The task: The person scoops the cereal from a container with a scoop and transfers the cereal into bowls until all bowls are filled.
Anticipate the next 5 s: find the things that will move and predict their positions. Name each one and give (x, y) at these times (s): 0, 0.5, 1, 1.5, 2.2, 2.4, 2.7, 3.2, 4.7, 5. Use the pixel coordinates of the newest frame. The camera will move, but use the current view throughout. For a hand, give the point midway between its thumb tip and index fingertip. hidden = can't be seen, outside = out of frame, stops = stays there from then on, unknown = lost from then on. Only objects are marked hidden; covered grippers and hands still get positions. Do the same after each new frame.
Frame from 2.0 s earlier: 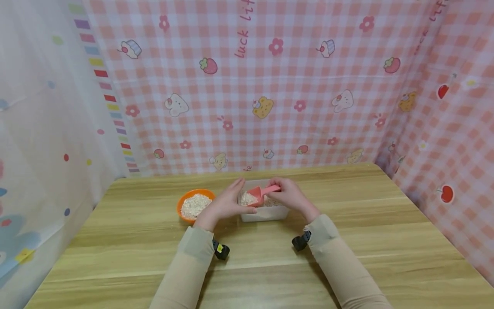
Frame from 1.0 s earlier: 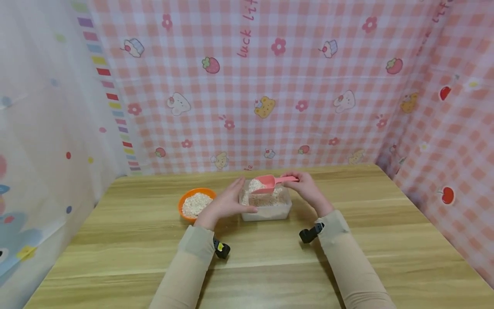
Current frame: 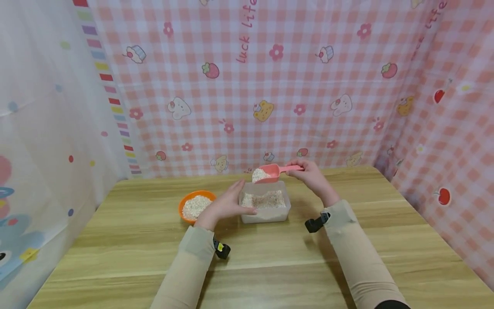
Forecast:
pink plastic scoop: (273, 172) (266, 169) (249, 171) (233, 175) (218, 185) (214, 186) (208, 189) (201, 197) (219, 192) (219, 190)
left hand: (249, 192) (239, 182) (221, 187) (203, 196) (196, 203) stops
right hand: (283, 169) (276, 165) (259, 166) (244, 171) (229, 179) (224, 182) (219, 184) (210, 189) (225, 185) (225, 184)

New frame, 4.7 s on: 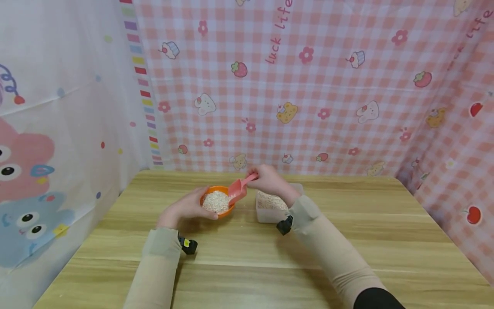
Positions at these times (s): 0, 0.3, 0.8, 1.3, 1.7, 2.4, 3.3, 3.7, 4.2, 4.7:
pink plastic scoop: (239, 189) (239, 187) (241, 186) (246, 185) (257, 180) (284, 182) (288, 197) (284, 199) (277, 200) (275, 199)
left hand: (214, 198) (214, 198) (215, 198) (214, 198) (225, 188) (257, 191) (265, 193) stops
right hand: (245, 183) (245, 182) (249, 181) (257, 180) (266, 175) (293, 177) (294, 191) (292, 195) (284, 196) (282, 197)

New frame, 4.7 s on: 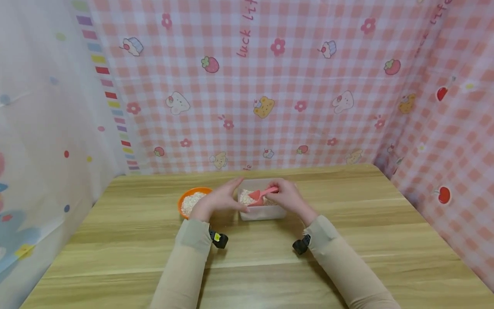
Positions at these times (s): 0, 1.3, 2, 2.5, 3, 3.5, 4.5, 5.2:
pink plastic scoop: (257, 197) (263, 192) (269, 183) (272, 181) (271, 176) (270, 171) (240, 174) (224, 181)
right hand: (264, 193) (272, 186) (279, 179) (283, 177) (282, 173) (281, 168) (250, 170) (236, 175)

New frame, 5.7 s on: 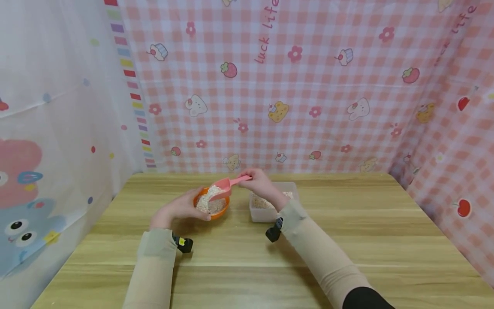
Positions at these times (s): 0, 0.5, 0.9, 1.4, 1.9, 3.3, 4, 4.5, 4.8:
pink plastic scoop: (225, 187) (215, 195) (212, 196) (217, 194) (230, 191) (282, 182) (290, 188) (285, 196) (281, 197)
left hand: (209, 199) (209, 199) (209, 199) (208, 199) (208, 200) (254, 189) (259, 192) unknown
right hand: (236, 181) (224, 189) (219, 190) (225, 187) (237, 183) (290, 175) (294, 179) (289, 187) (288, 190)

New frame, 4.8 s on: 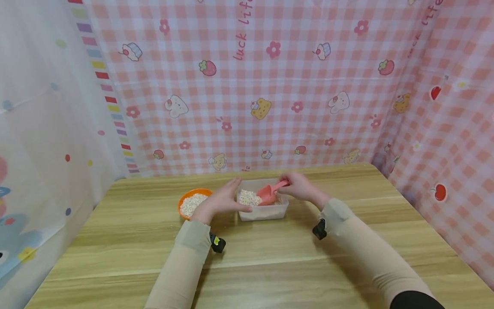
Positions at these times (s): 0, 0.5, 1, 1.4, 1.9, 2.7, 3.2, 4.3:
pink plastic scoop: (268, 194) (257, 194) (257, 194) (259, 193) (265, 190) (271, 179) (270, 180) (266, 173)
right hand: (275, 187) (264, 188) (265, 189) (267, 188) (274, 184) (282, 175) (281, 176) (277, 170)

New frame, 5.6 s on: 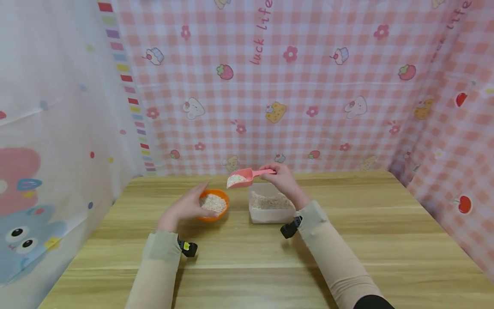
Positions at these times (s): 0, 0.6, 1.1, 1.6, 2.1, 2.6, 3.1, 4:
pink plastic scoop: (246, 177) (231, 182) (220, 185) (216, 190) (220, 187) (233, 189) (235, 189) (274, 179)
left hand: (214, 195) (209, 201) (209, 201) (209, 201) (208, 201) (210, 202) (210, 202) (236, 187)
right hand: (257, 173) (242, 177) (230, 179) (223, 184) (226, 179) (239, 182) (242, 183) (283, 173)

